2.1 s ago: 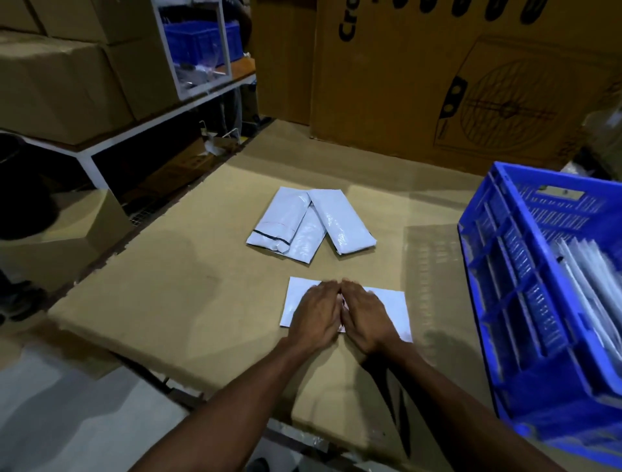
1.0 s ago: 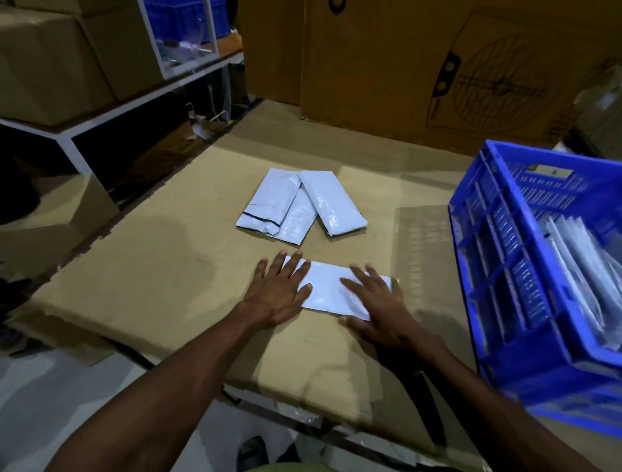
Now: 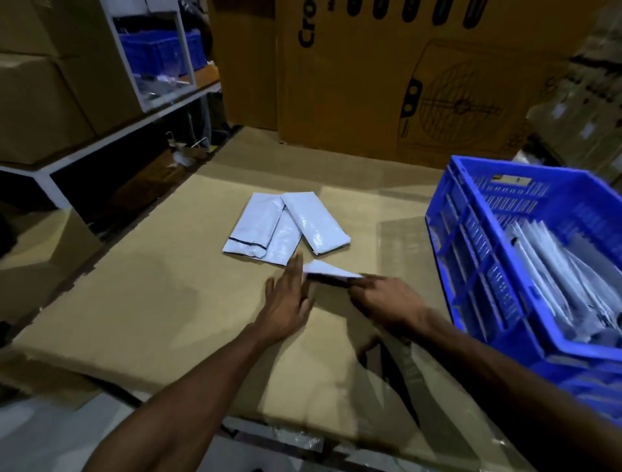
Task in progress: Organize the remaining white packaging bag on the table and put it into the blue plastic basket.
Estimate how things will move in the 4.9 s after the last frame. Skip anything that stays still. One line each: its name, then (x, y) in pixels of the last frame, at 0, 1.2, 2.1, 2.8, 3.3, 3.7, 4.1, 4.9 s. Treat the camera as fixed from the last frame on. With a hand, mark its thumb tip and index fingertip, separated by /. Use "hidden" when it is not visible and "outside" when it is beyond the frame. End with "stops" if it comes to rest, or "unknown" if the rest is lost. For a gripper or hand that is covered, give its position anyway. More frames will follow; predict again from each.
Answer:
white packaging bag: (342, 273) outside (616, 274) (602, 264) hidden hidden hidden hidden
white packaging bag: (316, 222) (316, 222) (316, 222) (316, 222) (316, 222) (316, 222) (313, 220) (322, 238)
left hand: (309, 298)/(300, 255) (429, 316)/(415, 292) (430, 318)/(416, 293) (430, 320)/(410, 299) (412, 322)/(396, 304) (335, 312)/(323, 293) (297, 289)/(287, 259) (299, 271)/(291, 235)
right hand: (362, 302)/(360, 300) outside outside/(608, 278) (592, 296)/(578, 278) (560, 230)/(554, 214) (414, 197)/(414, 187) (323, 249)/(326, 236) (330, 271)/(331, 252)

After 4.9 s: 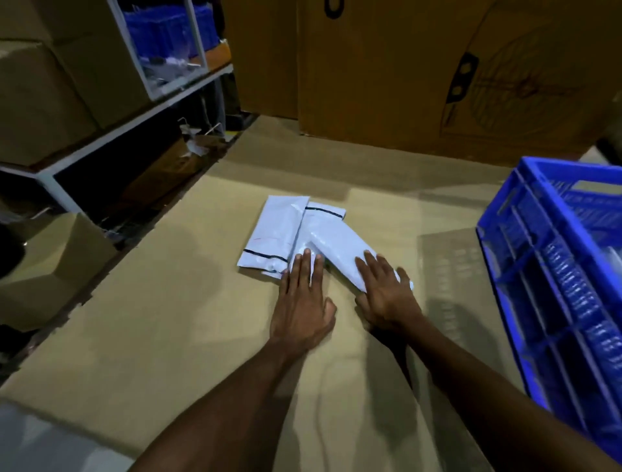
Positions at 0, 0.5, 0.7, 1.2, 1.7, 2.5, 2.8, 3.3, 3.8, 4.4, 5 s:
white packaging bag: (350, 253) (356, 348) (365, 360) (365, 357) (365, 356) (376, 360) (368, 363) (360, 361) (362, 357) (361, 363) (358, 342)
left hand: (326, 302)/(316, 258) (350, 336)/(348, 314) (354, 354)/(349, 332) (359, 358)/(356, 329) (359, 359)/(354, 333) (380, 371)/(376, 341) (344, 364)/(341, 333) (339, 366)/(334, 333) (352, 373)/(340, 358) (351, 376)/(344, 331) (322, 375)/(333, 338)
right hand: (362, 301)/(362, 274) (388, 402)/(362, 349) (397, 404)/(382, 355) (388, 375)/(385, 342) (389, 376)/(383, 344) (411, 382)/(397, 344) (409, 386)/(394, 340) (389, 379)/(387, 345) (384, 375)/(378, 353) (386, 423)/(377, 363) (400, 416)/(364, 395)

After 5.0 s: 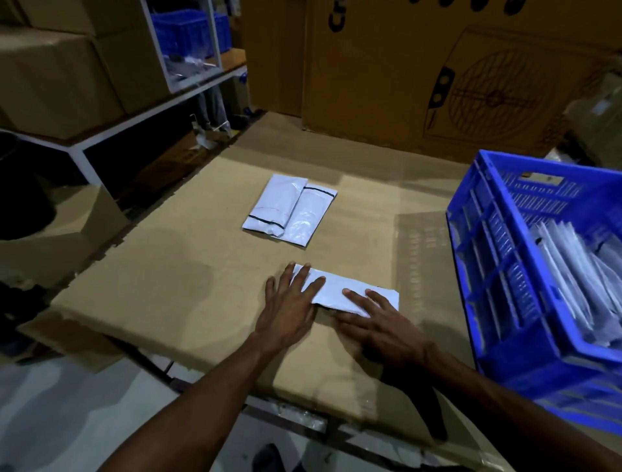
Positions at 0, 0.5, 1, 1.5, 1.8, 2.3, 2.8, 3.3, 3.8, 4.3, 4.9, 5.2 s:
white packaging bag: (340, 293) (352, 267) (358, 270) (350, 307) (352, 309) (350, 309) (344, 310) (350, 307) (356, 296) (413, 214) outside outside
left hand: (309, 310)/(319, 283) (317, 298)/(302, 259) (318, 296)/(307, 265) (345, 300)/(344, 290) (345, 309)/(344, 291) (338, 310)/(328, 283) (338, 310)/(329, 280) (335, 303)/(332, 274) (314, 310)/(335, 285) (353, 301)/(334, 259) (426, 314)/(415, 282) (447, 315)/(432, 285)
right hand: (367, 337)/(340, 324) (384, 292)/(372, 284) (359, 282)/(363, 262) (354, 303)/(350, 289) (356, 306)/(357, 283) (363, 306)/(364, 283) (362, 305)/(361, 285) (360, 327)/(369, 292) (379, 344)/(363, 335) (430, 243)/(415, 234) outside outside

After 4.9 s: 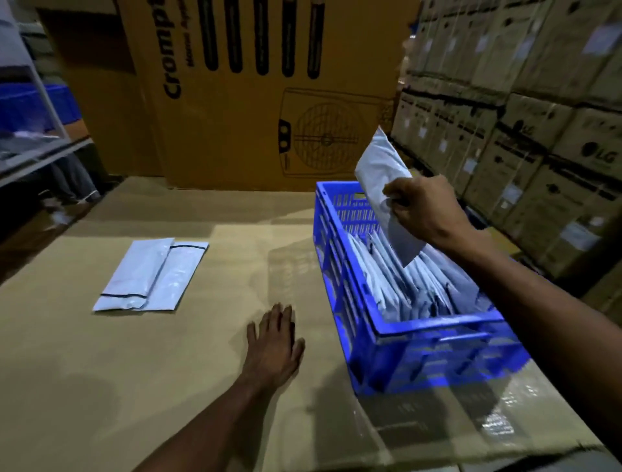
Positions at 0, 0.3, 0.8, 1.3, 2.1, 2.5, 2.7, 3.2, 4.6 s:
white packaging bag: (387, 195) (438, 223) (447, 225) (451, 238) (444, 251) (442, 250) (441, 252) (440, 249) hidden
left hand: (300, 340)/(288, 311) (318, 333)/(305, 309) (317, 334)/(304, 315) stops
right hand: (393, 203)/(385, 191) (444, 229)/(431, 219) (453, 237)/(451, 230) (454, 252)/(452, 250) (454, 271)/(441, 263) (428, 272)/(428, 264) (426, 284)/(424, 269) (419, 260)/(426, 264) (403, 243)/(408, 232)

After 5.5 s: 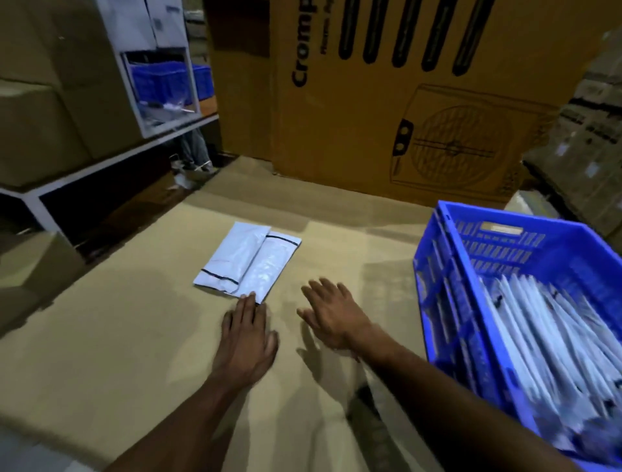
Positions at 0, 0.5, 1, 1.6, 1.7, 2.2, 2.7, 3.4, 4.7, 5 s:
white packaging bag with black stripe: (268, 266) (272, 259) (287, 297) (298, 369) (296, 369) (304, 368) (300, 369) (299, 368) (295, 371) (302, 369)
left hand: (271, 335)/(261, 315) (276, 297)/(260, 272) (276, 337)/(276, 309) (262, 381)/(270, 354) (261, 375)/(266, 352) (291, 377)/(292, 354) (276, 376)/(265, 341) (267, 378)/(253, 353) (267, 377)/(264, 342) (267, 375)/(266, 340)
right hand: (302, 309)/(309, 292) (299, 331)/(302, 309) (313, 331)/(319, 305) (316, 366)/(322, 347) (315, 366)/(318, 347) (304, 372)/(306, 351) (315, 379)/(325, 349) (315, 379)/(324, 353) (288, 387)/(296, 348) (312, 404)/(331, 347)

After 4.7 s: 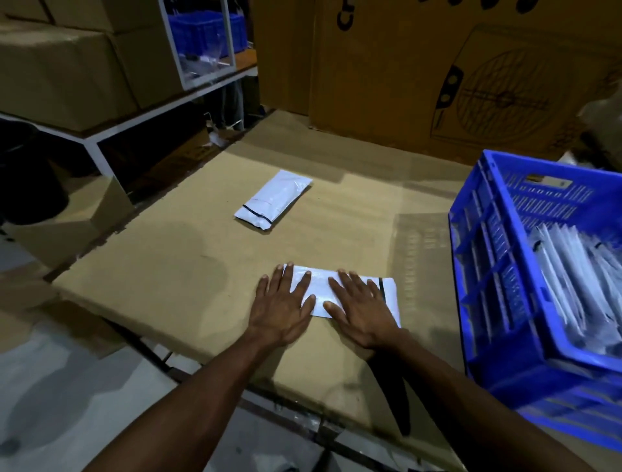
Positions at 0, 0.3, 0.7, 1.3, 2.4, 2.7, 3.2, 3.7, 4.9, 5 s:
white packaging bag with black stripe: (332, 295) (339, 295) (337, 287) (336, 282) (337, 259) (349, 277) (325, 297) stops
left hand: (310, 296)/(305, 271) (309, 295)/(306, 270) (321, 307)/(311, 272) (319, 305)/(311, 273) (298, 292)/(275, 248) (298, 294)/(294, 260) (311, 288)/(311, 275) (311, 297)/(311, 273) (307, 298)/(307, 268) (308, 298)/(307, 268)
right hand: (329, 303)/(333, 278) (349, 319)/(366, 278) (350, 303)/(349, 302) (336, 302)/(341, 292) (367, 291)/(352, 283) (371, 270)/(350, 257) (327, 313)/(315, 295) (341, 308)/(344, 286) (328, 327)/(328, 308) (328, 327)/(328, 317)

